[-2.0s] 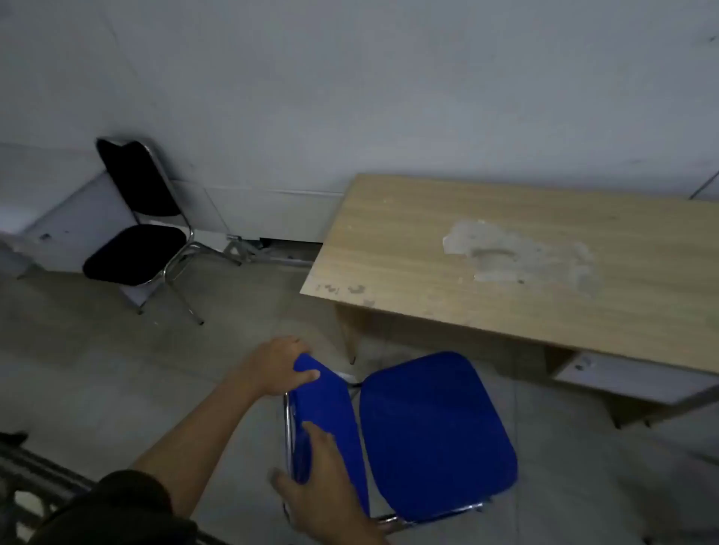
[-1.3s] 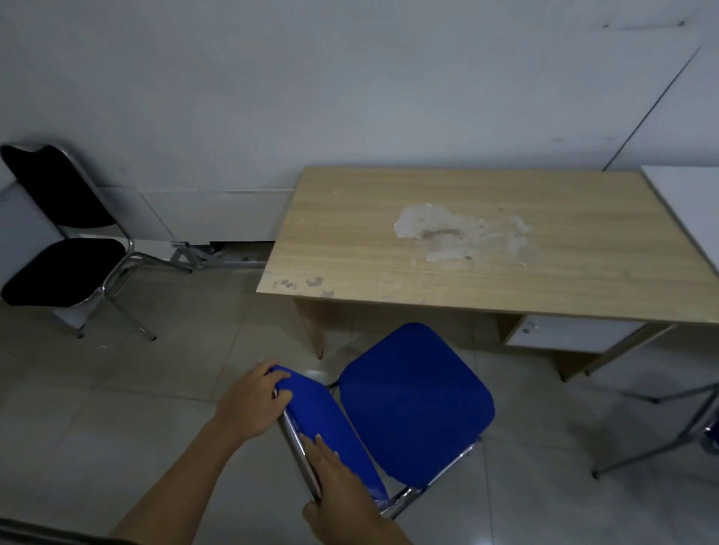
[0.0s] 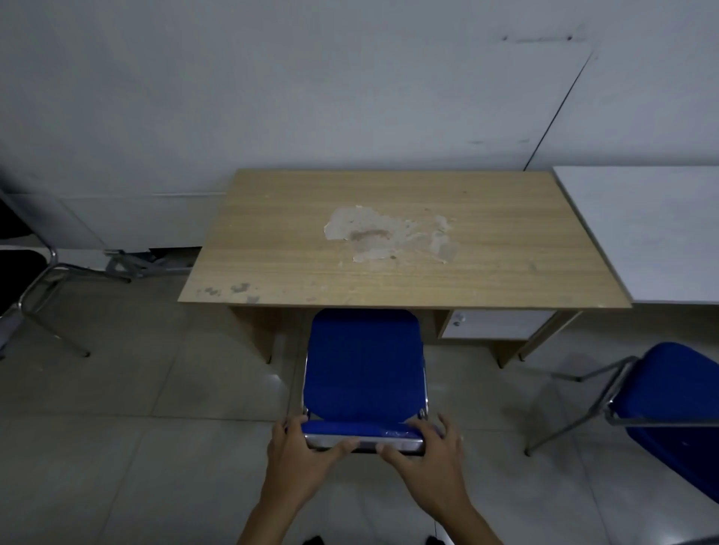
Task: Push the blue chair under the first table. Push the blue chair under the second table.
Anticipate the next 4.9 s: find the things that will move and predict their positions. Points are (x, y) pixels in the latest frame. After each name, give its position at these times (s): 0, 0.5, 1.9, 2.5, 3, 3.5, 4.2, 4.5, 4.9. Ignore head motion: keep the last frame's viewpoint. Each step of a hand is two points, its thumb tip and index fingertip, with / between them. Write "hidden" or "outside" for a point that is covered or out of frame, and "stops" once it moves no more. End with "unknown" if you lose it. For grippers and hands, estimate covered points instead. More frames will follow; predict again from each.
blue chair with chrome frame: (365, 384) (355, 361) (334, 332) (399, 330) stops
blue chair with chrome frame: (674, 412) (674, 412) (674, 412) (674, 412) outside outside outside outside outside
left hand: (357, 438)/(313, 418) (340, 371)/(303, 365) (395, 309)/(382, 302) outside outside outside outside outside outside
right hand: (379, 448)/(401, 424) (363, 379)/(386, 367) (411, 310)/(431, 293) outside outside outside outside outside outside

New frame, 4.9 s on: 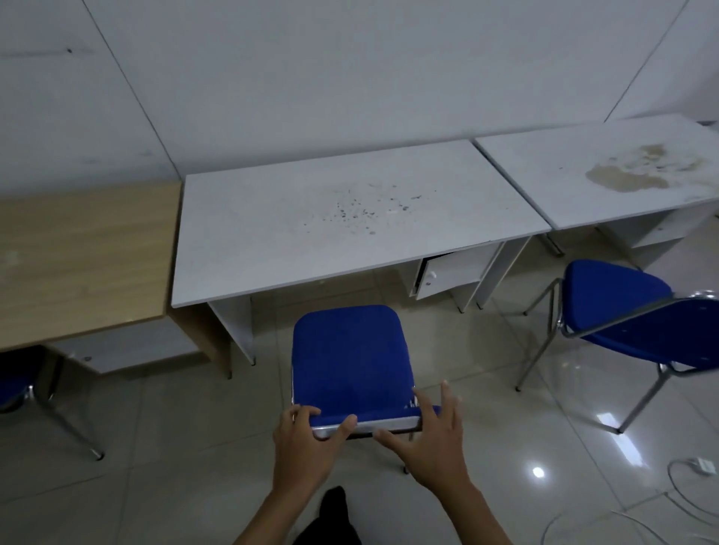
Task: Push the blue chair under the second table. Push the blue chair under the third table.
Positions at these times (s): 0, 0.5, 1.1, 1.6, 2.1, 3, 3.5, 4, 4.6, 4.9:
blue chair with chrome frame: (353, 374) (352, 374) (343, 333) (337, 318) (334, 312) (360, 295) stops
blue chair with chrome frame: (631, 318) (631, 318) (631, 318) (631, 318) (631, 318) (631, 318) (643, 309) (627, 316) (638, 301) (637, 293)
left hand: (354, 419)/(324, 413) (359, 411)/(303, 402) (347, 330)/(300, 334) (337, 278)/(289, 289) (330, 255)/(289, 271) (594, 301)/(594, 291) outside outside outside outside
right hand: (376, 431)/(412, 388) (390, 414)/(425, 375) (374, 331)/(402, 305) (362, 279)/(387, 264) (355, 260)/(379, 247) (681, 284)/(696, 273) outside outside outside outside

